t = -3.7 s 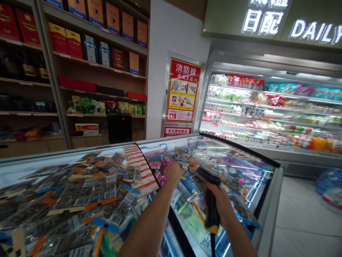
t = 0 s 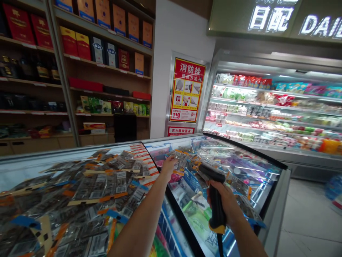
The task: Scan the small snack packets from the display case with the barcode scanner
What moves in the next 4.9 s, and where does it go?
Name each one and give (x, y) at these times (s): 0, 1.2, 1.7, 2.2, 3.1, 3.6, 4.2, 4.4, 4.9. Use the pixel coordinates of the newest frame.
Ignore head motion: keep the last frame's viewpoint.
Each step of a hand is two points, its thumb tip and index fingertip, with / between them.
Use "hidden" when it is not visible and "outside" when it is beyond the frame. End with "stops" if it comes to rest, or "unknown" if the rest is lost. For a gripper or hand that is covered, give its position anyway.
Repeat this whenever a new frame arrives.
black and yellow barcode scanner: (215, 196) (215, 197) (215, 198) (215, 196) (210, 208) (223, 187) (241, 182) (244, 184) (217, 181)
orange-edged snack packet: (180, 163) (178, 171) (177, 169) (178, 171) (174, 157) (163, 155) (138, 167) stops
left hand: (180, 159)/(179, 158) (183, 169)/(183, 169) (180, 167)/(180, 164) (176, 173)/(181, 168) (174, 154)/(175, 153) (160, 149)/(160, 153) (163, 155)/(163, 149) (201, 163)/(203, 160) (188, 161)/(185, 158)
right hand: (210, 179)/(207, 186) (211, 182)/(209, 188) (210, 181)/(208, 188) (211, 181)/(209, 188) (204, 189)/(199, 196) (218, 173)/(215, 179) (236, 168)/(234, 173) (239, 170)/(237, 176) (214, 167)/(212, 173)

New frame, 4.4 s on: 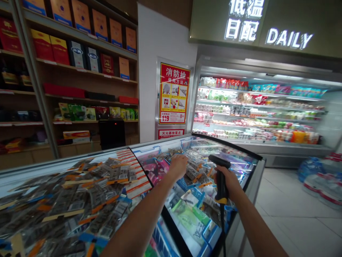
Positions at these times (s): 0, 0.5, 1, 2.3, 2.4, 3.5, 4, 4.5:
black and yellow barcode scanner: (221, 177) (198, 178) (184, 192) (192, 191) (194, 188) (196, 182) (195, 184) (187, 192)
orange-edged snack packet: hidden (174, 163) (157, 156) (153, 159) (150, 161) (105, 171) (99, 179) (99, 179)
blue-edged snack packet: hidden hidden hidden hidden hidden hidden (168, 169) (162, 158)
left hand: (185, 164)/(188, 160) (175, 163)/(171, 160) (159, 152)/(159, 152) (155, 155)/(155, 154) (152, 155)/(152, 155) (131, 172)/(128, 165) (169, 170)/(164, 166) (160, 155)/(159, 155)
right hand: (216, 166)/(215, 171) (195, 166)/(194, 171) (179, 180)/(179, 193) (187, 178)/(186, 185) (189, 175)/(188, 181) (192, 171)/(192, 176) (189, 174)/(191, 181) (181, 180)/(180, 188)

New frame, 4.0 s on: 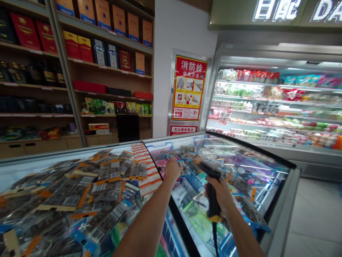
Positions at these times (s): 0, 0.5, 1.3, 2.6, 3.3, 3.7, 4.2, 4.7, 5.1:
black and yellow barcode scanner: (212, 188) (203, 198) (202, 205) (196, 192) (191, 189) (214, 190) (255, 190) (265, 203) (257, 201)
blue-edged snack packet: (181, 167) (175, 155) (174, 154) (174, 154) (170, 153) (172, 156) (137, 167) (131, 168) (131, 168)
blue-edged snack packet: hidden hidden hidden hidden hidden hidden hidden (222, 211) (217, 189)
left hand: (182, 169)/(177, 163) (173, 152)/(172, 152) (172, 152)/(170, 150) (172, 151)/(171, 150) (168, 150)/(167, 149) (170, 151)/(169, 151) (136, 160)/(133, 158) (223, 209)/(211, 200) (209, 191)/(211, 190)
right hand: (205, 177)/(207, 185) (197, 183)/(195, 192) (195, 186)/(194, 194) (191, 176)/(189, 183) (185, 173)/(183, 181) (207, 174)/(209, 185) (247, 176)/(249, 183) (256, 186)/(257, 193) (245, 184)/(247, 193)

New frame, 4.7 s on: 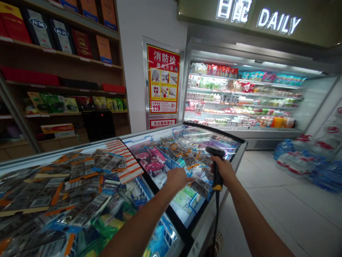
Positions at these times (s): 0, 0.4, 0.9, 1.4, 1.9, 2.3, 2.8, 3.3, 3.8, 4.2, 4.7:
black and yellow barcode scanner: (216, 166) (212, 167) (226, 164) (231, 165) (195, 167) (194, 171) (181, 172) (174, 188) (165, 183) (168, 194) (171, 196)
blue-edged snack packet: (191, 181) (189, 167) (199, 157) hidden hidden hidden hidden hidden hidden hidden hidden
blue-edged snack packet: hidden hidden hidden hidden hidden hidden (165, 158) (155, 150) (152, 150) stops
left hand: (192, 179)/(184, 175) (183, 169)/(185, 168) (198, 158)/(196, 151) (191, 160)/(190, 153) (173, 171)/(165, 160) (170, 170)/(167, 160) (166, 163)/(165, 161) (154, 149)/(153, 148) (152, 149)/(151, 148) stops
right hand: (211, 157)/(212, 161) (205, 157)/(206, 163) (220, 155)/(220, 158) (225, 155)/(225, 158) (189, 158)/(191, 164) (189, 162)/(190, 167) (179, 161)/(178, 166) (170, 175)/(168, 182) (161, 168)/(160, 176) (164, 182)/(162, 192) (167, 182)/(165, 191)

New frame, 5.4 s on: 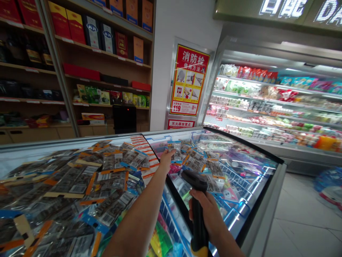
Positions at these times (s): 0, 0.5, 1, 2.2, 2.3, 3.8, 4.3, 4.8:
black and yellow barcode scanner: (197, 208) (205, 174) (203, 189) (208, 187) (210, 186) (211, 186) (208, 191) (208, 191)
blue-edged snack packet: (174, 151) (175, 148) (174, 146) (174, 146) (172, 148) (144, 169) stops
right hand: (192, 188)/(190, 198) (199, 164)/(200, 174) (196, 177)/(196, 189) (202, 173)/(203, 184) (204, 172)/(205, 182) (207, 172)/(204, 179) (205, 175)/(201, 181) (203, 176)/(200, 181)

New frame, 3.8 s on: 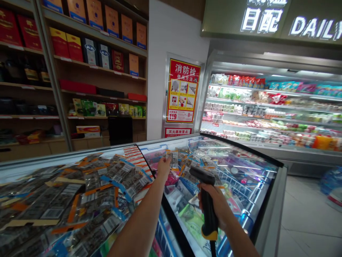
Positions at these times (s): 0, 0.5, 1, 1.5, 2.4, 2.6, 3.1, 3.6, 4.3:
black and yellow barcode scanner: (207, 198) (204, 205) (204, 205) (205, 204) (216, 193) (217, 194) (222, 194) (215, 196) (208, 209)
orange-edged snack packet: (173, 160) (172, 157) (173, 156) (173, 156) (120, 165) (109, 175) hidden hidden hidden
orange-edged snack packet: hidden hidden hidden hidden hidden hidden hidden (184, 162) (175, 160)
left hand: (171, 157)/(170, 159) (171, 154)/(169, 157) (171, 154)/(169, 156) (171, 154)/(169, 155) (122, 164)/(119, 158) (123, 163)/(121, 154) (192, 176)/(183, 171) (180, 160)/(177, 157) (174, 153)/(174, 152)
right hand: (202, 183)/(199, 190) (199, 187)/(196, 194) (197, 188)/(194, 194) (199, 187)/(196, 194) (211, 180)/(211, 189) (211, 180)/(212, 188) (217, 180)/(217, 187) (209, 183)/(207, 192) (201, 192)/(198, 198)

